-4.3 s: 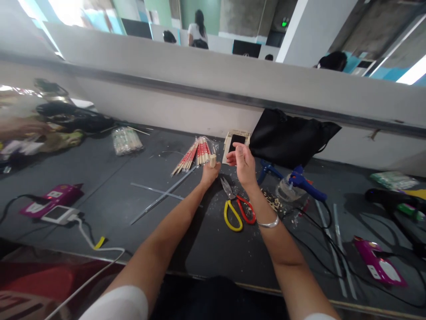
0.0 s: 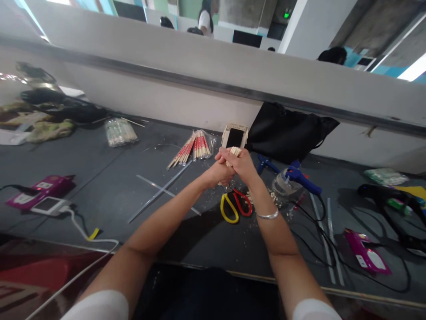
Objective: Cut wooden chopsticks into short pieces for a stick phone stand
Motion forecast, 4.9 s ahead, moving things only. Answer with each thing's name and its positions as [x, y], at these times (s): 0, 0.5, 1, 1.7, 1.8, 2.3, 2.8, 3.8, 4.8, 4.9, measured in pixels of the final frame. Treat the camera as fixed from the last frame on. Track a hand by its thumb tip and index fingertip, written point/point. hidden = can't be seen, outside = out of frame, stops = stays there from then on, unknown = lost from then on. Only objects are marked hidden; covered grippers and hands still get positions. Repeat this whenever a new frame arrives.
bundle of bare wooden chopsticks: [232, 157] [209, 168] [211, 170] [212, 171] [212, 171] [212, 170] [214, 171] [214, 172] [212, 169] [215, 164]
red and yellow handled scissors: [234, 201] [234, 201] [234, 201] [234, 201] [229, 198] [233, 196] [238, 169] [229, 176] [240, 164] [250, 156]
left hand: [242, 171]/[237, 161] [219, 171]/[213, 169] [221, 165]/[214, 169] [227, 169]/[215, 180] [226, 170]/[216, 179] [225, 170]/[215, 180] [224, 171]/[216, 181] [223, 171]/[216, 181] [225, 168]/[215, 177] [229, 165]/[219, 172]
right hand: [218, 147]/[219, 163] [195, 166]/[196, 171] [194, 167]/[202, 173] [223, 180]/[228, 178] [229, 200]/[233, 192] [237, 203]/[236, 187] [246, 181]/[236, 159] [243, 185]/[228, 168] [241, 175]/[242, 157] [245, 168]/[250, 150]

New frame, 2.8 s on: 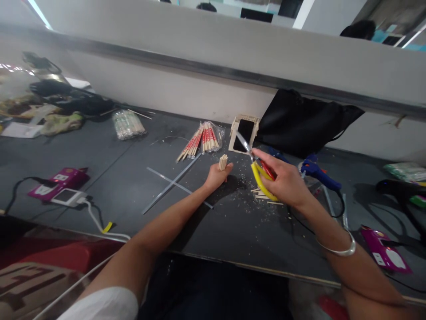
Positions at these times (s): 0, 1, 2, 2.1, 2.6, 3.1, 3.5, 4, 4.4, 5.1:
bundle of bare wooden chopsticks: [223, 164] [223, 166] [221, 162] [225, 157] [241, 146] [244, 149] [247, 155] [252, 161] [254, 165] [233, 144]
red and yellow handled scissors: [256, 163] [244, 170] [258, 158] [274, 148] [308, 137] [314, 133] [330, 134] [330, 132] [333, 132] [321, 143]
left hand: [234, 164]/[225, 175] [232, 165]/[226, 175] [234, 162]/[224, 170] [239, 158]/[229, 166] [263, 152]/[247, 158] [270, 156]/[246, 163] [270, 164]/[249, 169] [276, 173]/[253, 175] [273, 177]/[254, 179] [234, 145]/[228, 154]
right hand: [258, 175]/[248, 152] [254, 179]/[238, 162] [254, 169]/[254, 150] [259, 162]/[264, 142] [275, 155]/[282, 134] [277, 152]/[287, 131] [288, 148]/[297, 135] [282, 148]/[291, 132] [282, 150]/[288, 131] [279, 159]/[282, 142]

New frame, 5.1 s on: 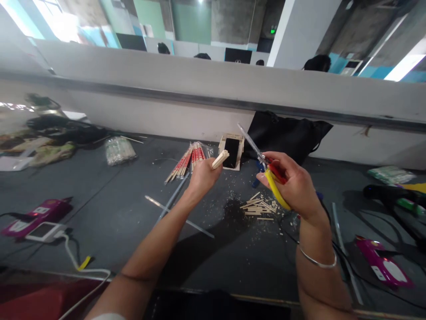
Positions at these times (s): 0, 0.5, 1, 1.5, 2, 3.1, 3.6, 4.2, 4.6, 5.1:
bundle of bare wooden chopsticks: [217, 163] [234, 180] [236, 184] [237, 188] [236, 189] [232, 186] [219, 170] [236, 179] [218, 169] [221, 175]
red and yellow handled scissors: [266, 165] [267, 162] [251, 170] [250, 179] [256, 173] [276, 162] [294, 152] [260, 159] [248, 172] [245, 173]
single bare wooden chopstick: hidden hidden hidden hidden hidden [250, 179] [256, 161] hidden hidden hidden
left hand: [219, 163]/[212, 173] [239, 190]/[230, 191] [237, 192]/[228, 194] [237, 197]/[229, 199] [236, 198]/[227, 200] [233, 197]/[224, 197] [223, 181]/[214, 181] [229, 175]/[243, 166] [217, 162]/[229, 153] [222, 163]/[232, 154]
right hand: [257, 176]/[259, 159] [252, 172]/[260, 154] [248, 178]/[245, 163] [251, 184]/[241, 172] [255, 180]/[249, 167] [264, 174]/[270, 157] [277, 160]/[290, 146] [245, 167]/[255, 154] [235, 178]/[245, 161] [236, 178]/[237, 163]

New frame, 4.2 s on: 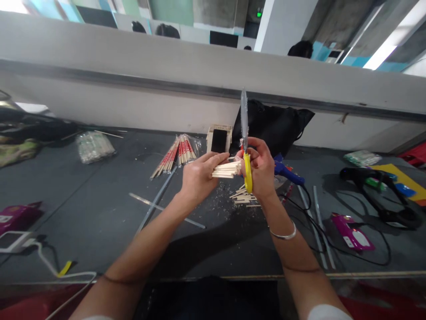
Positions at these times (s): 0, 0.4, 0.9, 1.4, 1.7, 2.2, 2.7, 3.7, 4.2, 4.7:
bundle of bare wooden chopsticks: [223, 170] [204, 160] [207, 166] [207, 168] [206, 170] [206, 170] [207, 172] [205, 172] stops
red and yellow handled scissors: [246, 148] [234, 162] [232, 163] [234, 166] [234, 167] stops
left hand: [216, 166]/[230, 156] [202, 153]/[214, 143] [208, 154]/[218, 144] [212, 156]/[222, 146] [213, 157]/[223, 151] [212, 159]/[220, 161] [213, 158]/[221, 161] [214, 158]/[217, 160] [208, 161]/[220, 160] [211, 162]/[217, 166]
right hand: [231, 157]/[241, 143] [221, 168]/[231, 150] [223, 168]/[223, 153] [235, 169]/[224, 151] [237, 170]/[223, 151] [237, 172]/[223, 151] [237, 172]/[224, 152] [236, 169]/[222, 155] [236, 173]/[222, 155] [236, 173]/[221, 158]

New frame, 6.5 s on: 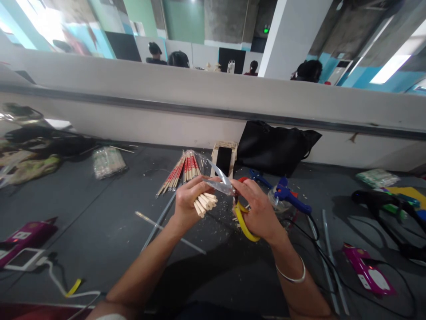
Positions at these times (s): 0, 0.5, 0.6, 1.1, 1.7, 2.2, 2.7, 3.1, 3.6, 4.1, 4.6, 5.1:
bundle of bare wooden chopsticks: [204, 204] [204, 203] [203, 204] [202, 200] [203, 200] [201, 198] [197, 201] [193, 200] stops
left hand: [220, 189]/[222, 190] [219, 188]/[221, 188] [216, 186]/[219, 185] [212, 188]/[223, 186] [211, 188]/[218, 193] [209, 187]/[215, 193] [211, 190]/[220, 190] [214, 193]/[220, 193] [217, 198]/[222, 198] [215, 196]/[222, 195] [215, 197]/[222, 195] [216, 194]/[216, 201]
right hand: [238, 201]/[224, 183] [238, 198]/[224, 183] [238, 199]/[223, 183] [240, 198]/[226, 184] [243, 198]/[228, 186] [241, 196]/[228, 184] [241, 201]/[227, 189] stops

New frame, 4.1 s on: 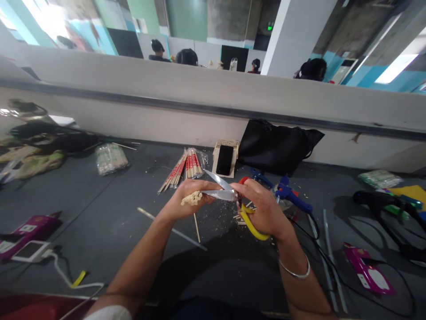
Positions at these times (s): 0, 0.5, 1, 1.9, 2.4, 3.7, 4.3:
bundle of bare wooden chopsticks: [192, 198] [194, 199] [194, 199] [198, 198] [197, 200] [200, 204] [197, 177]
red and yellow handled scissors: [238, 199] [238, 199] [238, 197] [238, 197] [238, 197] [291, 178] [284, 176]
single bare wooden chopstick: [197, 228] [197, 228] [197, 228] [197, 228] [197, 228] [197, 228] [209, 187]
left hand: [216, 194]/[223, 192] [216, 194]/[223, 192] [217, 191]/[217, 198] [219, 187]/[222, 186] [218, 190]/[221, 187] [201, 213]/[197, 214] [215, 178]/[209, 178]
right hand: [241, 202]/[226, 188] [243, 203]/[226, 188] [244, 201]/[227, 189] [241, 200]/[228, 187] [242, 201]/[226, 187] [280, 181]/[279, 167] [271, 180]/[271, 166]

